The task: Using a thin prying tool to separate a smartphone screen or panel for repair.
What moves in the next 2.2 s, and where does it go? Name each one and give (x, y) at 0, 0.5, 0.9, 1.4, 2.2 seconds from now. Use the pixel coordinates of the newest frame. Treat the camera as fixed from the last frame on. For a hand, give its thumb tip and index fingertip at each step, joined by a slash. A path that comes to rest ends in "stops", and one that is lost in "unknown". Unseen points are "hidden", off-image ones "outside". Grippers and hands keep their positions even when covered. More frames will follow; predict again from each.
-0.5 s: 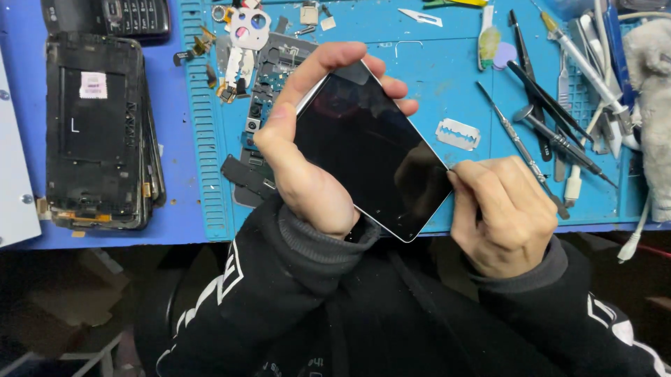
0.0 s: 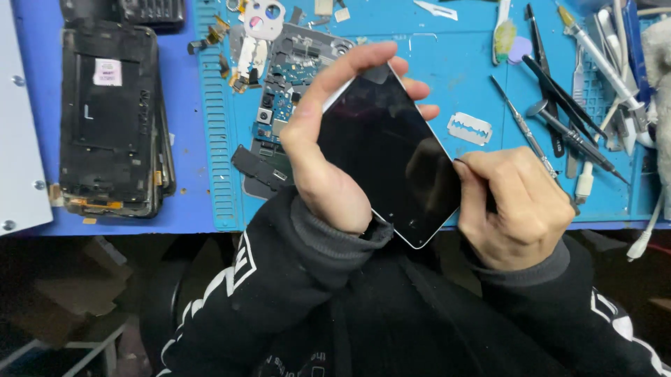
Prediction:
white-edged smartphone with black screen: (389, 154) (405, 142) (410, 142) (412, 134) (392, 130)
thin black prying tool: (460, 161) (498, 175) (483, 167) (456, 108) (438, 91)
left hand: (297, 103)/(384, 66) (310, 103)/(385, 60) (313, 104)/(394, 62) (324, 102)/(398, 48) (332, 105)/(395, 64)
right hand: (468, 162)/(472, 166) (503, 177)/(508, 172) (487, 171)/(493, 160) (464, 104)/(472, 99) (447, 86)/(454, 95)

